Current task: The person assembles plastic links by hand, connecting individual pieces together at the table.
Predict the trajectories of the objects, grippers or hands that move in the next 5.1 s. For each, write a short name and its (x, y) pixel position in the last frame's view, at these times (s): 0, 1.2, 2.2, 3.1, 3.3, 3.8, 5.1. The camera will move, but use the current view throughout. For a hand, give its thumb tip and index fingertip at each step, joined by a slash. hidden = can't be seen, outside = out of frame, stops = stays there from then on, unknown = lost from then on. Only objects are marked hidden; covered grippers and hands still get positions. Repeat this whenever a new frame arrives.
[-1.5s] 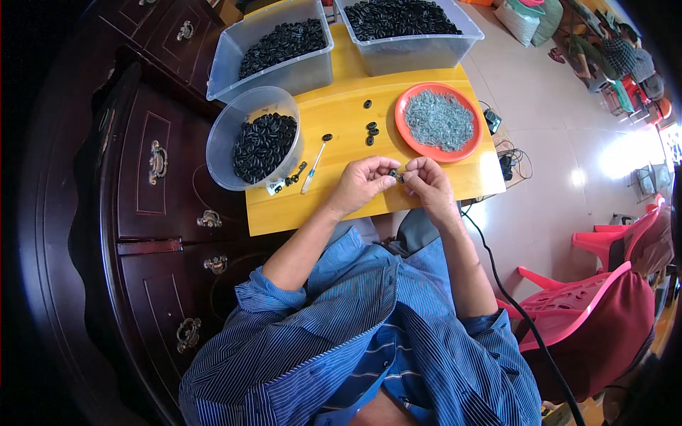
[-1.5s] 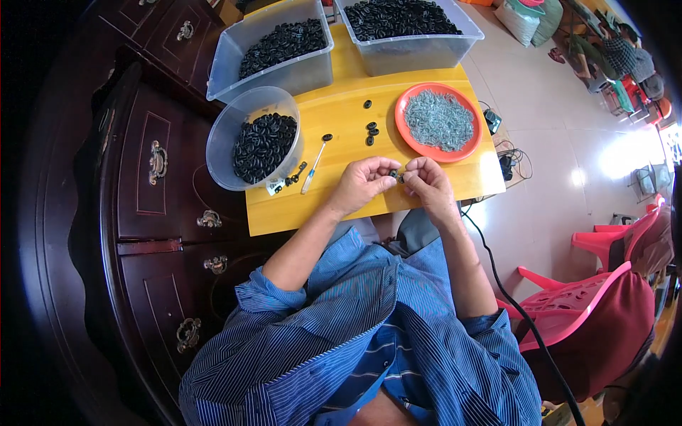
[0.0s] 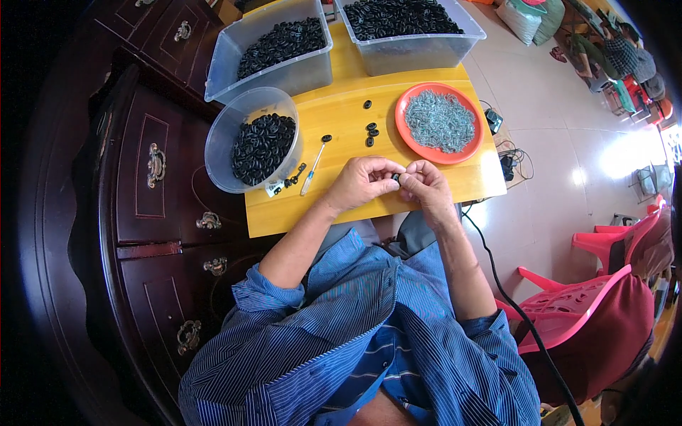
left hand: (397, 185)/(402, 174) (398, 177)/(402, 162) (398, 172)/(399, 162) (401, 174)/(404, 163) (402, 172)/(404, 162) (397, 174)/(399, 156) (373, 179)/(372, 179)
right hand: (403, 175)/(408, 173) (407, 163)/(409, 162) (405, 162)/(409, 162) (408, 162)/(411, 162) (408, 162)/(411, 162) (406, 161)/(409, 162) (408, 143)/(401, 126)

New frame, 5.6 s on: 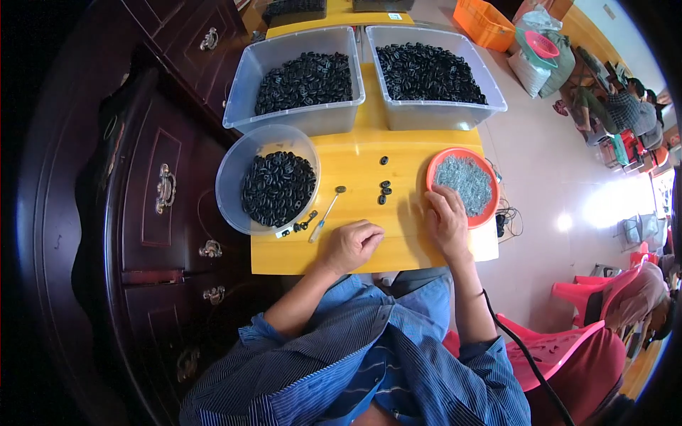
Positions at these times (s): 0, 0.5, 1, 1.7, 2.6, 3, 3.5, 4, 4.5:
handful of black plastic link pieces: hidden hidden hidden hidden (442, 64) (397, 175) (390, 190) (384, 192) (390, 196)
left hand: (382, 236)/(379, 235) (382, 237)/(380, 235) (381, 238)/(380, 235) (382, 236)/(381, 233) (379, 233)/(377, 221) (396, 224)/(369, 181) (395, 206)/(373, 170) (393, 209)/(370, 171) (379, 241)/(361, 206)
right hand: (435, 205)/(433, 192) (444, 63)/(450, 60) (421, 100)/(439, 86) (420, 102)/(431, 97) (442, 43)/(435, 50) (399, 150)/(393, 155) (401, 170)/(399, 169) (403, 186)/(400, 175) (402, 217)/(409, 193)

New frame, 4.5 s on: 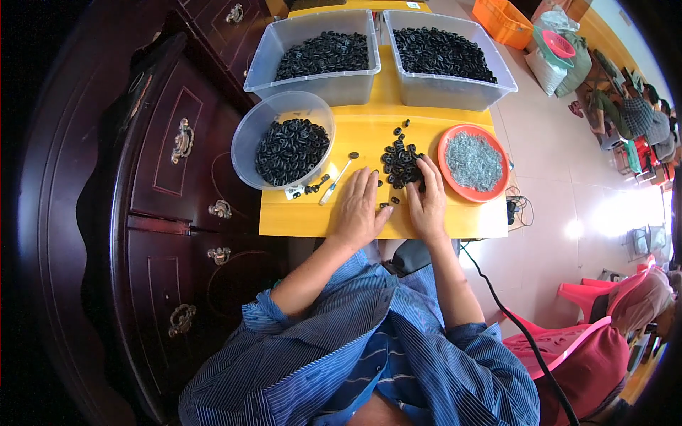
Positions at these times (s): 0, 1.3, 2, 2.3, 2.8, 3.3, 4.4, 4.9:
left hand: (389, 209)/(373, 172) (391, 176)/(390, 128) (113, 211)/(113, 202) (101, 210)/(101, 202) (130, 342)/(122, 327) (137, 350)/(132, 337) (399, 201)/(396, 197) (417, 200)/(414, 204)
right hand: (413, 185)/(421, 162) (415, 199)/(417, 193) (404, 203)/(405, 197) (402, 201)/(404, 196) (411, 204)/(412, 199) (413, 201)/(414, 197) (424, 196)/(424, 191) (421, 206)/(421, 203)

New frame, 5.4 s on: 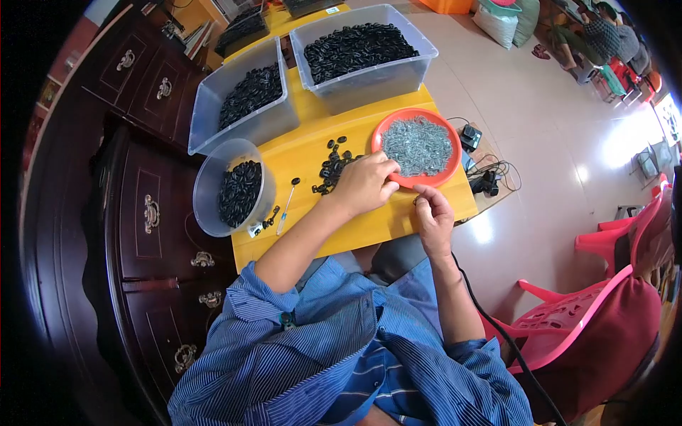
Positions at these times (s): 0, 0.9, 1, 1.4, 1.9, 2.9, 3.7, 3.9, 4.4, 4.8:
black plastic link insert: (418, 198) (407, 202) (406, 202) (407, 201) (408, 200) (381, 201) (373, 206) (373, 207) (379, 200) (382, 199)
left hand: (395, 185)/(396, 173) (395, 187)/(393, 178) (394, 188)/(393, 178) (393, 184)/(392, 179) (396, 183)/(394, 177) (364, 206)/(365, 205) (362, 202)/(366, 188) (364, 203)/(368, 189) (348, 209)/(346, 189) (337, 202)/(334, 189)
right hand: (420, 198)/(417, 192) (412, 203)/(411, 197) (412, 204)/(411, 198) (412, 202)/(411, 197) (414, 201)/(412, 196) (384, 201)/(383, 193) (378, 206)/(377, 203) (378, 206)/(377, 204) (382, 201)/(381, 194) (385, 201)/(382, 192)

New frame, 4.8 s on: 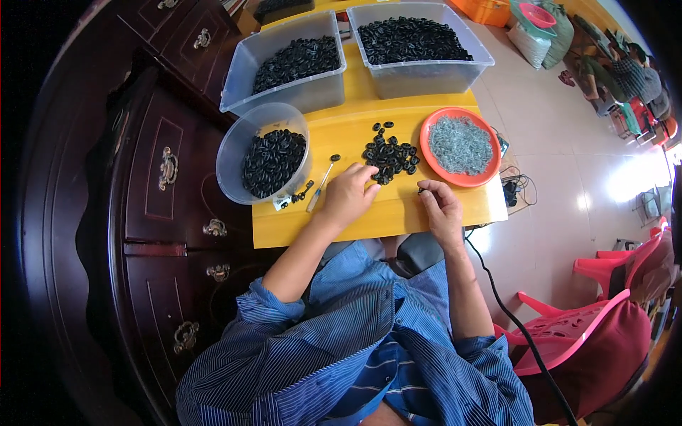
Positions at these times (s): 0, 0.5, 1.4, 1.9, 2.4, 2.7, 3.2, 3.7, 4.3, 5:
black plastic link insert: (421, 191) (422, 190) (422, 191) (415, 195) (412, 198) (413, 198) (409, 201) (408, 201) (407, 202) hidden
black oval plastic link shell: hidden (376, 174) (383, 171) (397, 196) (396, 196) (396, 197) (399, 199) (401, 200) (401, 201) (403, 195)
left hand: (376, 186)/(376, 173) (377, 179)/(375, 173) (383, 177)/(383, 170) (398, 199)/(401, 191) (396, 202)/(400, 191) (396, 202)/(399, 192) (397, 204)/(402, 192) (398, 205)/(404, 193) (398, 205)/(405, 194) (404, 202)/(406, 180)
right hand: (424, 193)/(422, 184) (426, 192)/(425, 188) (425, 192)/(424, 188) (419, 194)/(418, 189) (417, 197)/(416, 192) (418, 196)/(417, 192) (414, 200)/(412, 198) (413, 199)/(411, 198) (410, 201)/(409, 199) (411, 192)/(405, 195)

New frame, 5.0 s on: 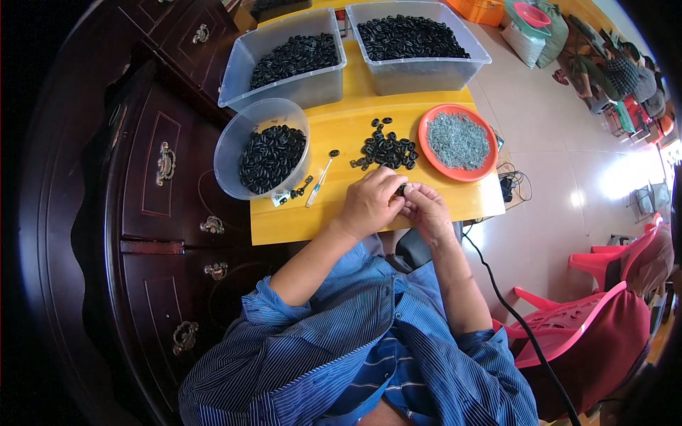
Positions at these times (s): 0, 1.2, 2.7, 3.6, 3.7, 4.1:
left hand: (403, 196)/(405, 175) (399, 198)/(404, 178) (341, 116)/(337, 96) (380, 177)/(375, 176) (384, 177)/(380, 176) (423, 191)/(422, 189)
right hand: (409, 187)/(403, 190) (411, 187)/(404, 188) (403, 192)/(401, 195) (400, 193)/(397, 195) (400, 192)/(397, 193) (428, 187)/(418, 189)

